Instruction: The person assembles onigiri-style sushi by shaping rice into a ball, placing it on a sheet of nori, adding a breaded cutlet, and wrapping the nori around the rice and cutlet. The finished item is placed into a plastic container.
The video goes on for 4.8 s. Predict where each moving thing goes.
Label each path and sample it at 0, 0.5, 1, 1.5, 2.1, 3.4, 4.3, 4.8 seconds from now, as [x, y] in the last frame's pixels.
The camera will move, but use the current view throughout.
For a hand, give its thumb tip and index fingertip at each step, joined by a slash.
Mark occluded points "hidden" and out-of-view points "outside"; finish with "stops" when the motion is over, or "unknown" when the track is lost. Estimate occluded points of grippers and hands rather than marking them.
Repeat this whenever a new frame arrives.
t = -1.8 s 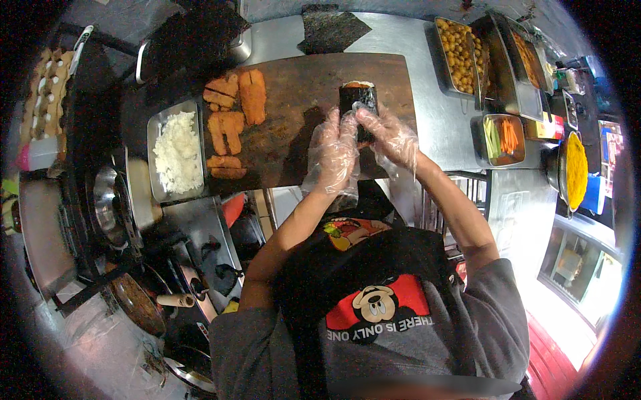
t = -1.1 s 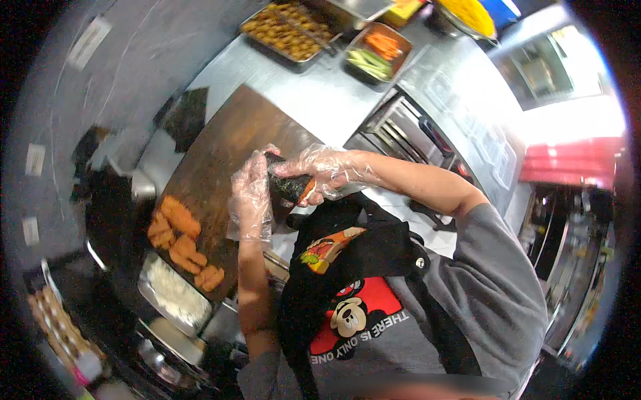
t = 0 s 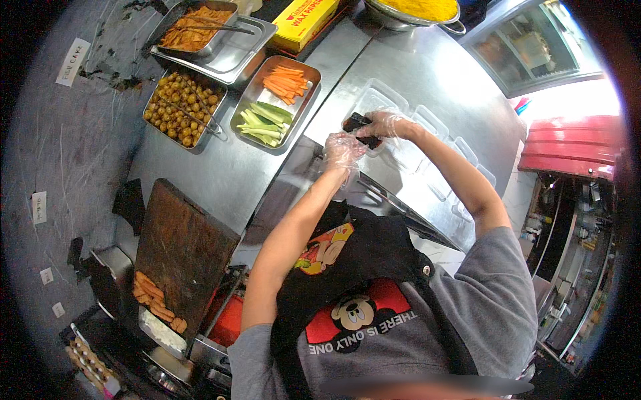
left hand: [354, 136]/[350, 135] [352, 132]/[343, 129] [345, 132]/[338, 130] [348, 127]/[349, 130] [208, 239]/[211, 236] [174, 299]/[183, 296] [220, 332]/[206, 331] [241, 397]/[244, 394]
right hand: [356, 135]/[364, 124] [362, 126]/[362, 115] [371, 120]/[360, 107] [383, 126]/[373, 113] [313, 130]/[308, 122] [175, 256]/[173, 247] [179, 358]/[180, 334] [187, 341]/[190, 341]

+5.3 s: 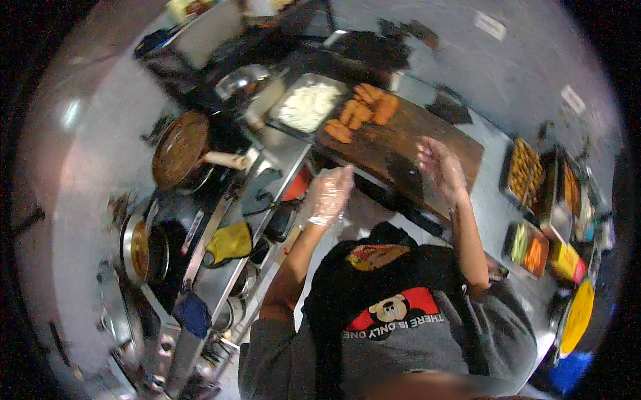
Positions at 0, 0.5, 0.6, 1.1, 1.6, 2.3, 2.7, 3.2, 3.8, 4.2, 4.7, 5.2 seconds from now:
yellow plastic rice mold: hidden hidden hidden hidden hidden hidden hidden hidden hidden hidden [149, 229] [431, 160]
left hand: [351, 169]/[345, 182] [347, 126]/[353, 132] [354, 123]/[356, 134] [407, 147]/[408, 142] [390, 137]/[384, 145] [323, 108]/[323, 116] unknown
right hand: [432, 141]/[420, 140] [492, 218]/[493, 214] [494, 235]/[494, 232] [470, 240]/[474, 239] [431, 179]/[445, 163] [429, 163]/[440, 149] [405, 150]/[409, 133] [331, 198]/[330, 177] [310, 197]/[317, 176] [308, 208]/[305, 179] [277, 194]/[284, 174] [441, 161]/[431, 162]

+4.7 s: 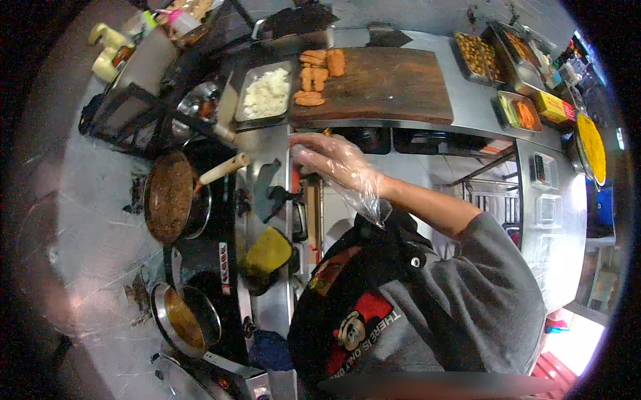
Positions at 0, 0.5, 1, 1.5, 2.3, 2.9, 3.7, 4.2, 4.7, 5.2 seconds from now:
yellow plastic rice mold: [197, 218] [409, 68] [439, 77] [416, 64] [281, 137] [282, 140] [261, 102] [263, 98] stops
left hand: [56, 321]/[36, 286] [389, 84]/[398, 75] [427, 95]/[436, 91] [416, 79]/[419, 64] [280, 133]/[273, 139] [283, 135]/[272, 140] [244, 113]/[253, 102] [247, 94]/[260, 82] [249, 102]/[253, 91] [245, 101]/[251, 90]
right hand: [301, 155]/[292, 142] [414, 71]/[405, 78] [476, 96]/[475, 99] [417, 62]/[413, 61] [274, 124]/[274, 123] [279, 131]/[278, 130] [257, 91]/[256, 92] [261, 97]/[254, 88] [290, 84]/[288, 81] [280, 76]/[278, 76]

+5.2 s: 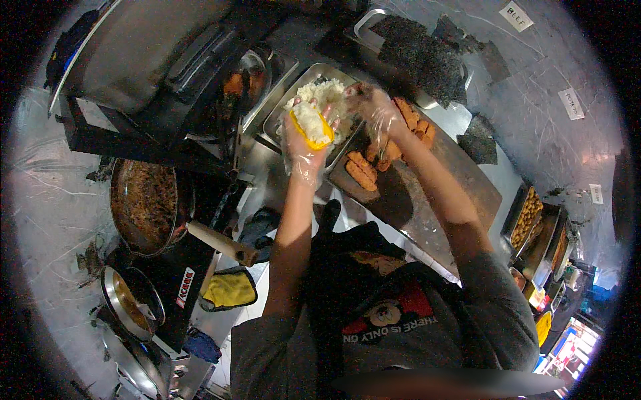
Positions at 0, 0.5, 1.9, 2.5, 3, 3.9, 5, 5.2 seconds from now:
yellow plastic rice mold: [311, 125] hidden [320, 121] hidden hidden [425, 144] [335, 122] [321, 120]
left hand: [286, 111]/[302, 96] [298, 107]/[319, 90] [288, 104]/[314, 87] [297, 116]/[322, 91] [301, 118]/[322, 92] [438, 154]/[430, 120] [306, 104]/[332, 89] [290, 104]/[313, 85]
right hand: [348, 102]/[345, 97] [322, 128]/[316, 104] [331, 100]/[326, 93] [322, 122]/[313, 99] [308, 115]/[315, 84] [439, 129]/[417, 119] [380, 105]/[367, 94] [351, 129]/[350, 113]

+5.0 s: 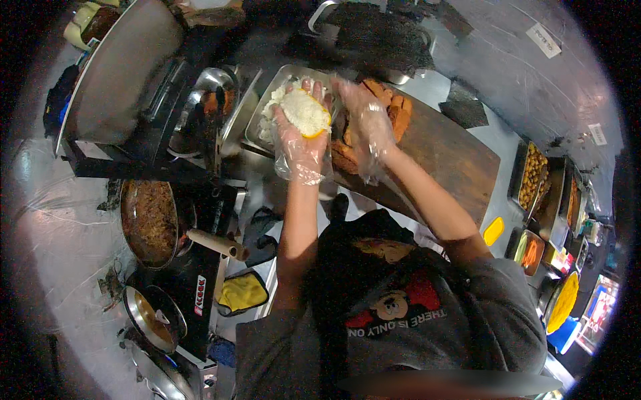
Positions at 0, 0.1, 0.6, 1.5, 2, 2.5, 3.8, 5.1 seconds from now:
yellow plastic rice mold: [304, 114] [293, 115] [278, 144] [273, 162] [289, 128] hidden [342, 123] [407, 98]
left hand: [274, 104]/[295, 84] [262, 107]/[280, 85] [243, 147]/[256, 127] [241, 158]/[258, 138] [259, 125]/[276, 105] [269, 117]/[287, 92] [336, 108]/[320, 92] [410, 110]/[407, 85]
right hand: [337, 87]/[327, 81] [319, 117]/[318, 103] [312, 124]/[314, 121] [292, 124]/[286, 117] [311, 134]/[306, 125] [285, 126]/[269, 105] [352, 98]/[328, 102] [414, 113]/[421, 80]

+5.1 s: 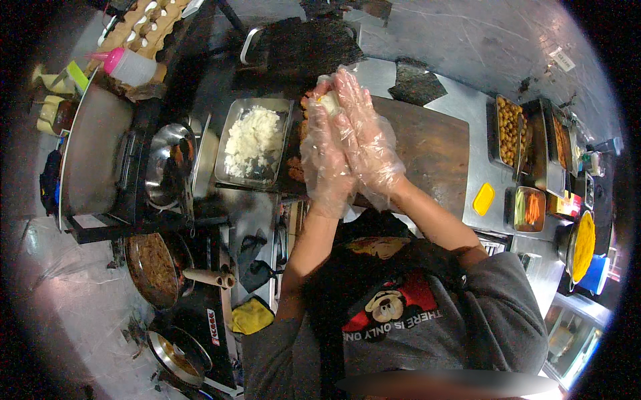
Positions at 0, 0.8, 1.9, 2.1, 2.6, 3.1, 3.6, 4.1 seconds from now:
yellow plastic rice mold: [325, 104] hidden [367, 134] [372, 133] [383, 137] [393, 125] [388, 110] [379, 119]
left hand: [329, 115]/[325, 91] [364, 138]/[339, 100] [363, 95]/[357, 92] [355, 93]/[362, 90] [352, 108]/[366, 100] [384, 130]/[377, 100] [400, 140]/[390, 98] [363, 116]/[347, 88]
right hand: [335, 116]/[336, 81] [319, 137]/[315, 88] [366, 118]/[355, 104] [381, 113]/[361, 109] [390, 105]/[368, 124] [396, 110]/[375, 103] [402, 101]/[386, 93] [399, 103]/[375, 96]

